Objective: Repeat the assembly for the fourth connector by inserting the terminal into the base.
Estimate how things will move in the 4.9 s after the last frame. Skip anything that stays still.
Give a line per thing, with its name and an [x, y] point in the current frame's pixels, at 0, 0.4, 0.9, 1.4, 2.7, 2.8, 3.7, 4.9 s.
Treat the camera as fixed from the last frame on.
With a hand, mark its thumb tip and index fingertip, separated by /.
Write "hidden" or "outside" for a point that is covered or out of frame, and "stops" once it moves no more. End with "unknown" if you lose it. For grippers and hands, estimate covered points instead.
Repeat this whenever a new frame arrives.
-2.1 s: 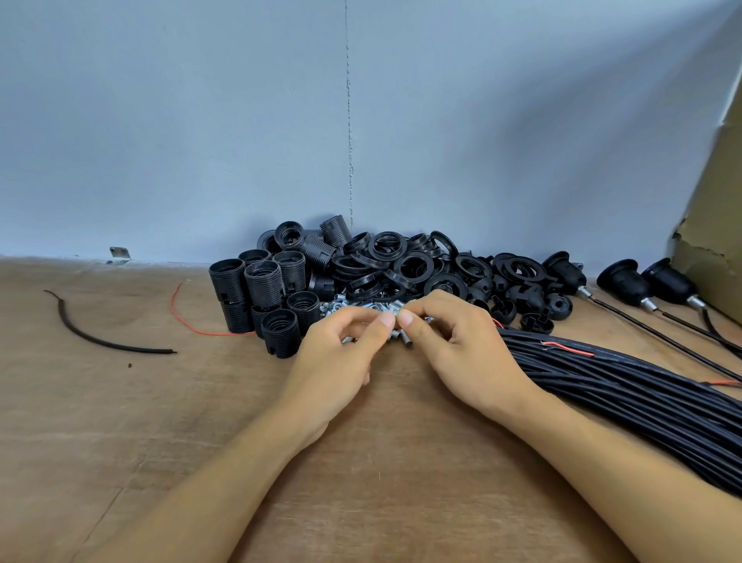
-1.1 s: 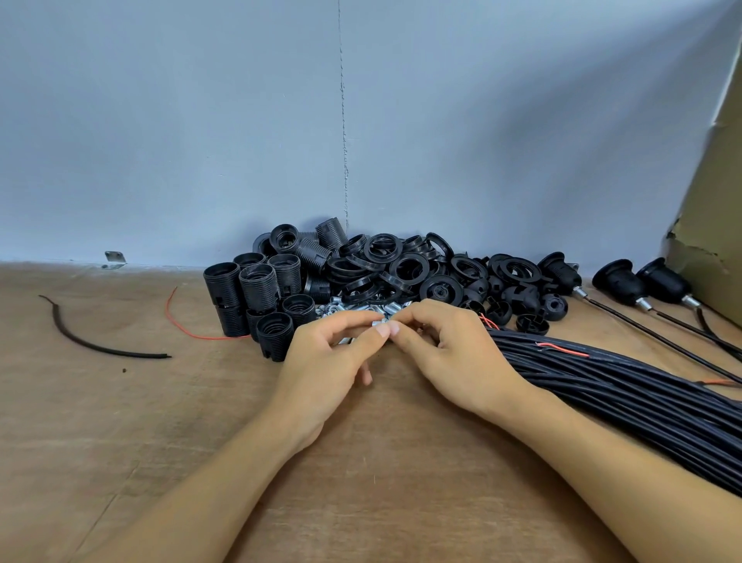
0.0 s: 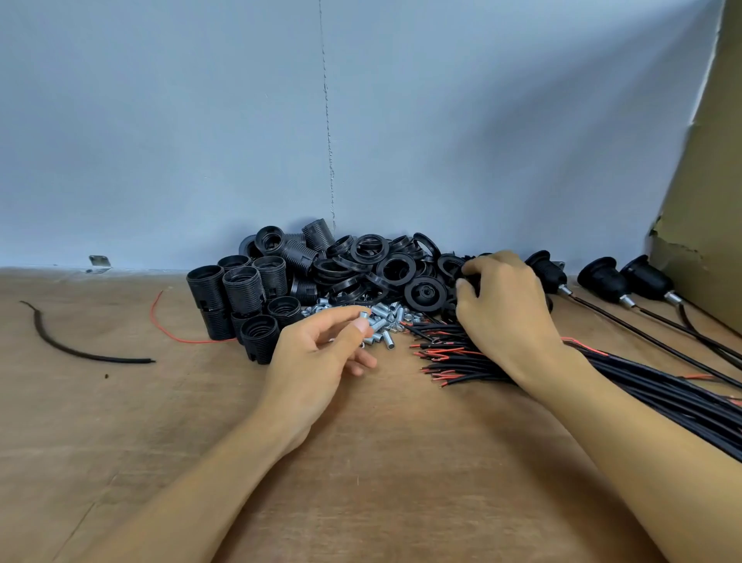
black plastic dome base cap: [471, 282] [380, 313] stops
left hand: [363, 321]/[369, 310] [350, 324]/[366, 304] [357, 335]/[358, 326] [350, 330]/[355, 325] [349, 321]/[351, 295] [353, 320]/[356, 299] [354, 318]/[351, 293] [351, 312]/[365, 346]
right hand: [467, 282]/[466, 279] [393, 312]/[384, 312] [388, 325]/[370, 300] [387, 315]/[372, 301] [390, 310]/[377, 308] [390, 310]/[377, 307] [389, 312]/[376, 308] [388, 319]/[372, 300]

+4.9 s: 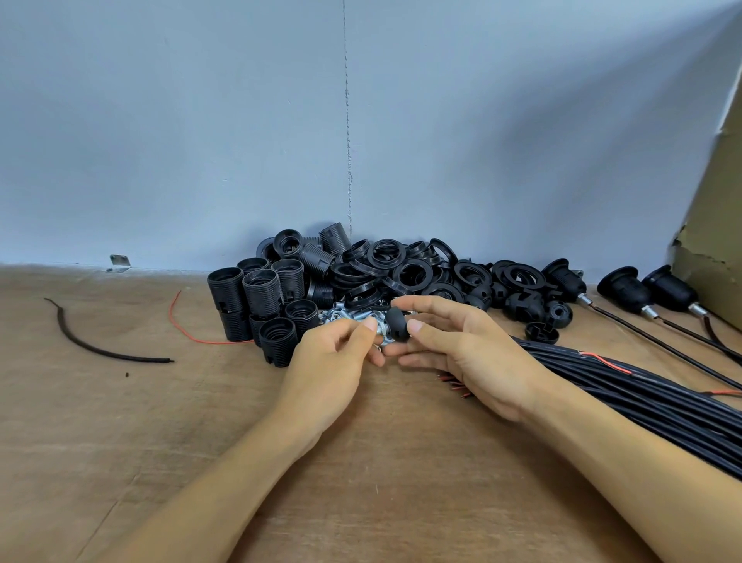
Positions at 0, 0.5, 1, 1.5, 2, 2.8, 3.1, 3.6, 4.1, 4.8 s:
left hand: [370, 317]/[383, 352] [366, 316]/[377, 352] [367, 321]/[378, 350] [367, 324]/[379, 327] [366, 323]/[377, 328] [371, 325]/[381, 327] [367, 326]/[380, 328] [365, 325]/[377, 326] [377, 330]/[389, 330] [373, 329]/[384, 321]
right hand: [407, 325]/[391, 306] [401, 331]/[395, 307] [400, 327]/[392, 306] [402, 328]/[392, 305] [398, 326]/[390, 309] [406, 294]/[408, 353] [414, 303]/[392, 311] [407, 302]/[400, 359] [411, 302]/[410, 337] [397, 333]/[392, 312]

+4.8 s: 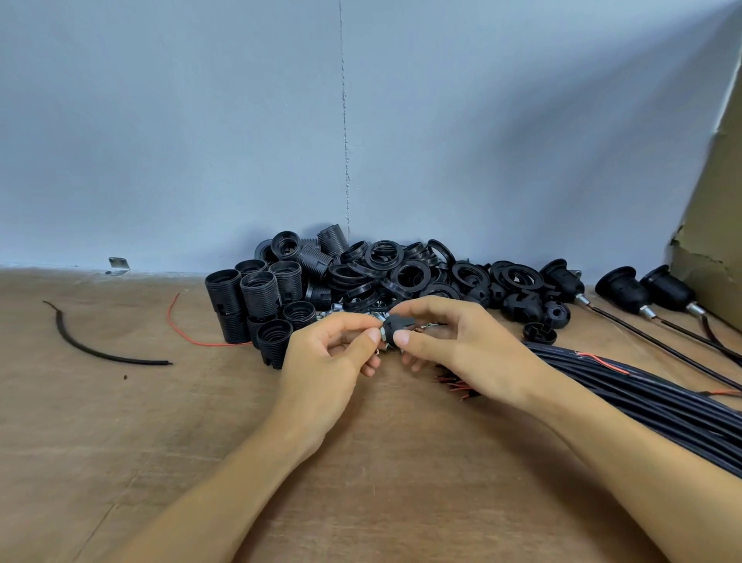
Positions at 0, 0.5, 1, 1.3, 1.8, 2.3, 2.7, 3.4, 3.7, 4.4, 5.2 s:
small silver threaded metal tube: [381, 333] [379, 330] [396, 332] [399, 336] [393, 347] [378, 333] hidden hidden hidden hidden hidden
black plastic dome base cap: [397, 329] [393, 328] [410, 335] [410, 327] [405, 342] [391, 330] [374, 326] [378, 330] [383, 328] [394, 330] [388, 328]
black cable with red and black wire ends: hidden hidden hidden hidden hidden [440, 292] [406, 317] [397, 327] [398, 327] [411, 328] [410, 332]
left hand: [371, 330]/[381, 323] [370, 312]/[363, 360] [389, 320]/[370, 362] [398, 336]/[399, 355] [398, 354]/[393, 357] [376, 332]/[376, 331] [366, 334]/[380, 318] [363, 331]/[379, 316] [367, 327]/[380, 314] [378, 325]/[384, 313] [376, 322]/[376, 311]
right hand: [394, 334]/[389, 314] [393, 329]/[384, 316] [401, 301]/[407, 354] [426, 285]/[426, 329] [473, 361]/[470, 359] [435, 297]/[436, 298] [415, 316]/[395, 314] [405, 329]/[412, 317] [403, 331]/[410, 319] [400, 327]/[412, 313] [418, 332]/[416, 318]

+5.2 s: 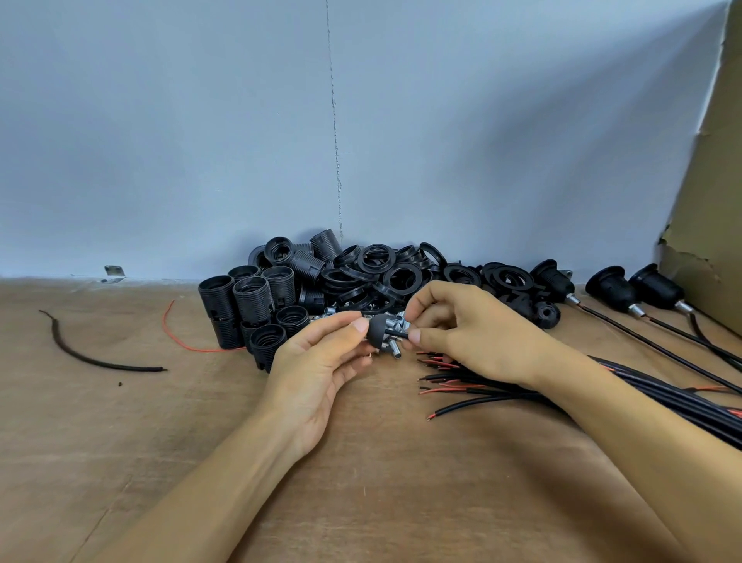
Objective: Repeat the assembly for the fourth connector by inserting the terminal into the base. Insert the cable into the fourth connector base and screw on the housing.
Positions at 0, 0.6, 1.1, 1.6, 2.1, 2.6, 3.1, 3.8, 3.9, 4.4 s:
small silver threaded metal tube: hidden hidden [354, 327] [351, 320] [346, 313] [343, 306] [363, 319] [392, 336] [401, 328] [397, 322]
black plastic dome base cap: [378, 331] [378, 330] [367, 326] [381, 322] [358, 310] [354, 304] [372, 336] [374, 345] [387, 334] [381, 324]
black cable with red and black wire ends: [400, 334] [395, 335] [401, 337] [398, 320] [395, 314] [384, 304] [279, 277] [491, 282] [495, 294] [497, 328]
left hand: [366, 325]/[367, 315] [365, 323]/[372, 309] [354, 316]/[360, 309] [367, 324]/[373, 320] [345, 315]/[352, 315] [343, 312]/[350, 311] [357, 312]/[372, 318] [403, 343]/[395, 317] [399, 349]/[388, 313] [389, 342]/[379, 304]
right hand: [408, 334]/[406, 320] [402, 328]/[401, 315] [422, 348]/[425, 350] [408, 312]/[404, 319] [429, 331]/[429, 336] [433, 305]/[437, 323] [405, 333]/[379, 342] [430, 280]/[415, 313] [446, 282]/[427, 309] [443, 305]/[420, 321]

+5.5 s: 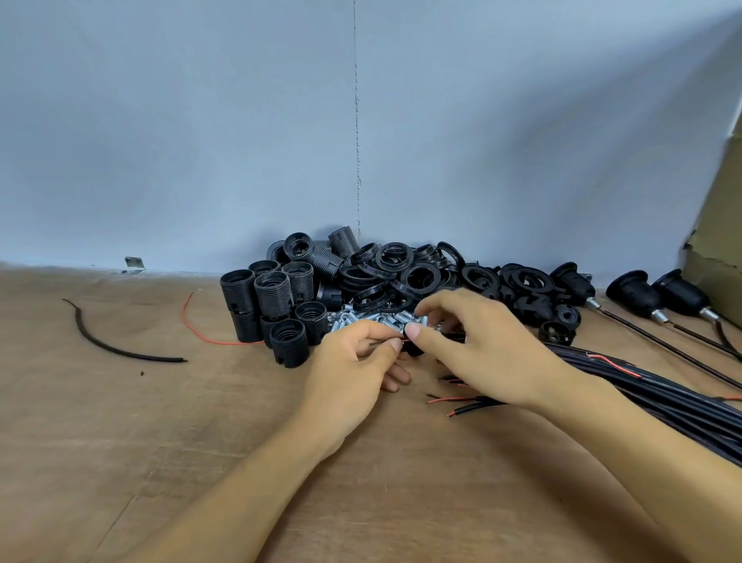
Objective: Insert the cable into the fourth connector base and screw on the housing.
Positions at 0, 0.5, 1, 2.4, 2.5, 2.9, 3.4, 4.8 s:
black plastic dome base cap: [414, 342] [422, 336] [422, 344] [454, 319] [454, 322] [455, 334] [474, 316] [467, 334]
black cable with red and black wire ends: [568, 349] [527, 343] hidden hidden hidden [580, 350] [587, 357] [563, 343]
black threaded socket housing: [274, 294] [274, 294] [274, 294] [391, 330] [391, 331] [385, 334] [396, 354] [393, 349]
left hand: [392, 343]/[405, 338] [389, 354]/[399, 331] [331, 312]/[310, 264] [392, 347]/[400, 309] [395, 348]/[397, 296] [385, 337]/[380, 272] [402, 372]/[412, 337] [415, 369]/[403, 328]
right hand: [408, 328]/[411, 317] [411, 348]/[401, 318] [409, 356]/[402, 327] [438, 324]/[432, 307] [436, 326]/[426, 314] [424, 334]/[426, 332] [445, 311]/[431, 313] [419, 333]/[424, 339]

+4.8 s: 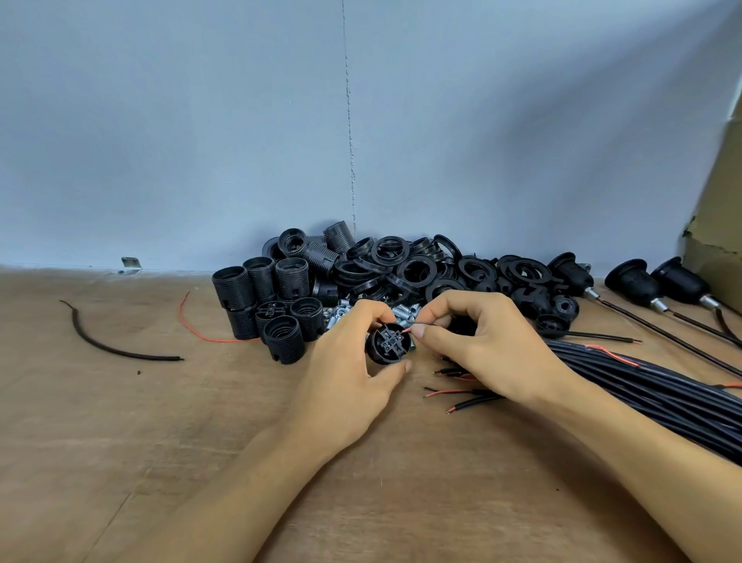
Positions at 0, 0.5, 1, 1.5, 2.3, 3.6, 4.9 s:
black plastic dome base cap: [461, 326] [459, 327] [453, 336] [455, 338] [458, 337] [453, 341] [447, 340]
black cable with red and black wire ends: [559, 333] [555, 334] [548, 331] [545, 326] [545, 325] [542, 326] [542, 333]
left hand: [411, 363]/[398, 322] [415, 363]/[400, 316] [417, 370]/[403, 328] [416, 367]/[403, 334] [418, 367]/[405, 337] [415, 368]/[408, 340] [406, 361]/[394, 319]
right hand: [414, 327]/[418, 333] [415, 330]/[418, 336] [413, 339]/[415, 347] [416, 343]/[421, 352] [414, 335]/[426, 349] [417, 335]/[430, 353] [402, 360]/[418, 360]

